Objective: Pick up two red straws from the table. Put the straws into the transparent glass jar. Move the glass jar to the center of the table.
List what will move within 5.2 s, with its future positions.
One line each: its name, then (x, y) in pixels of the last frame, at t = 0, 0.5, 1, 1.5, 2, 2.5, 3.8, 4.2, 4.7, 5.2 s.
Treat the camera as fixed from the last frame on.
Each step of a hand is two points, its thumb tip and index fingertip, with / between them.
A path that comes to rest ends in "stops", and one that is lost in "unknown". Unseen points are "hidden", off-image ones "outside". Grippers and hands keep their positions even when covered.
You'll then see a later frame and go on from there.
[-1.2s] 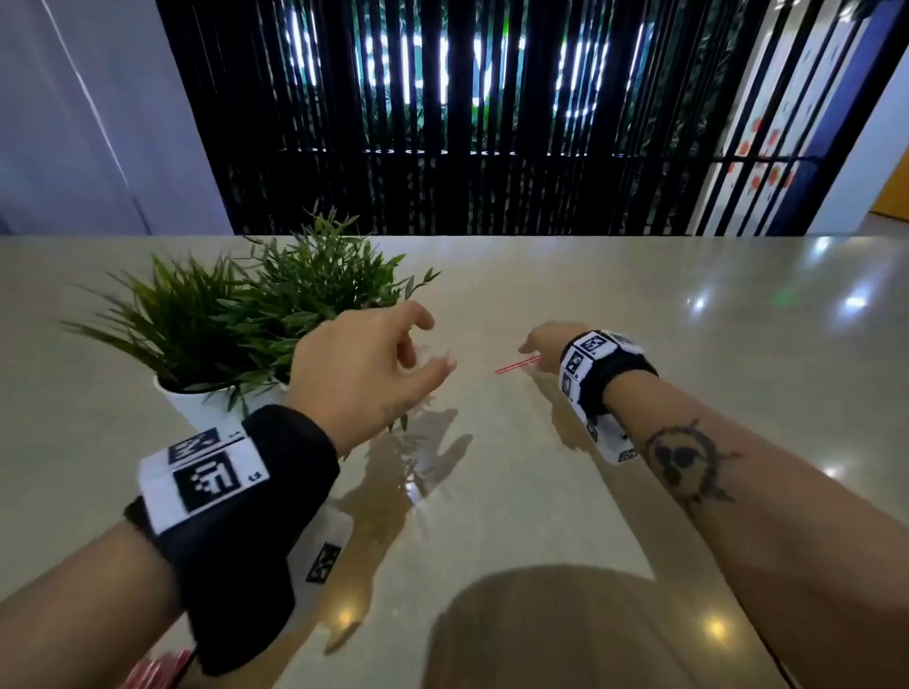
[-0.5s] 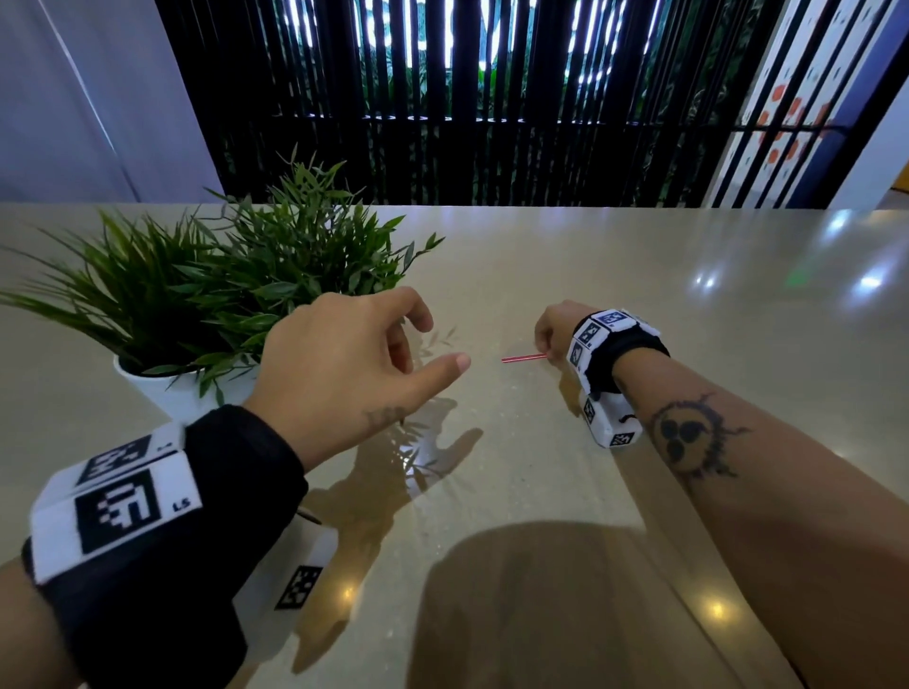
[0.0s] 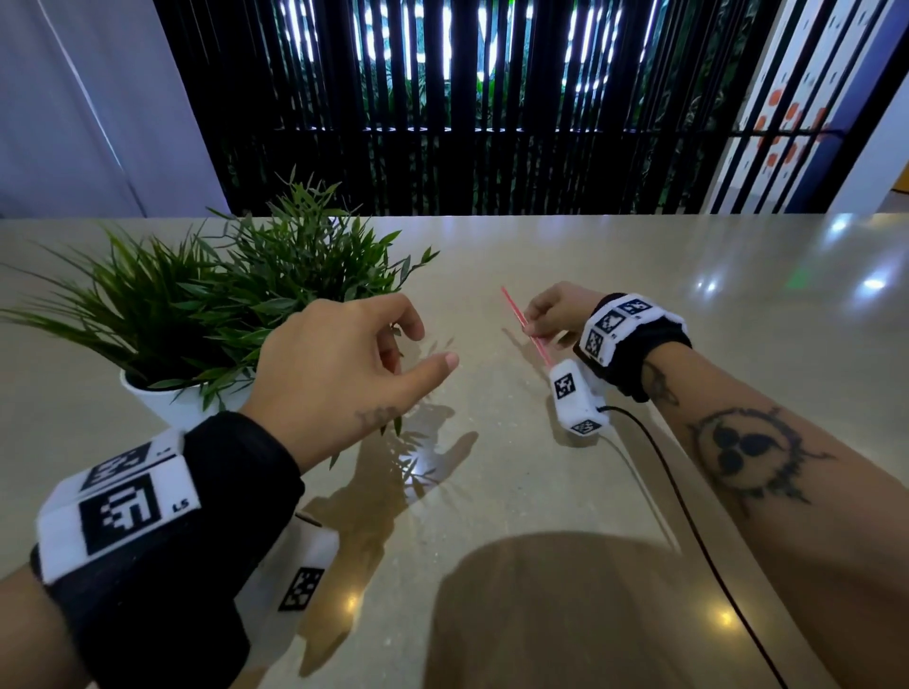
pair of red straws: (528, 328) (491, 292) (416, 470) (217, 684) (199, 671) outside hidden hidden hidden hidden
transparent glass jar of red straws: outside outside outside outside outside (253, 600) (293, 600) (445, 489) (502, 351) (496, 354)
left hand: (463, 353)/(424, 340) (401, 337)/(360, 342) (211, 537)/(173, 550) outside outside outside outside/(48, 582) (393, 623)/(352, 490) (500, 365)/(482, 299) (505, 358)/(445, 296)
right hand: (530, 330)/(529, 336) (486, 288)/(489, 289) (410, 443)/(401, 472) (207, 618)/outside (176, 624)/(157, 646) unknown

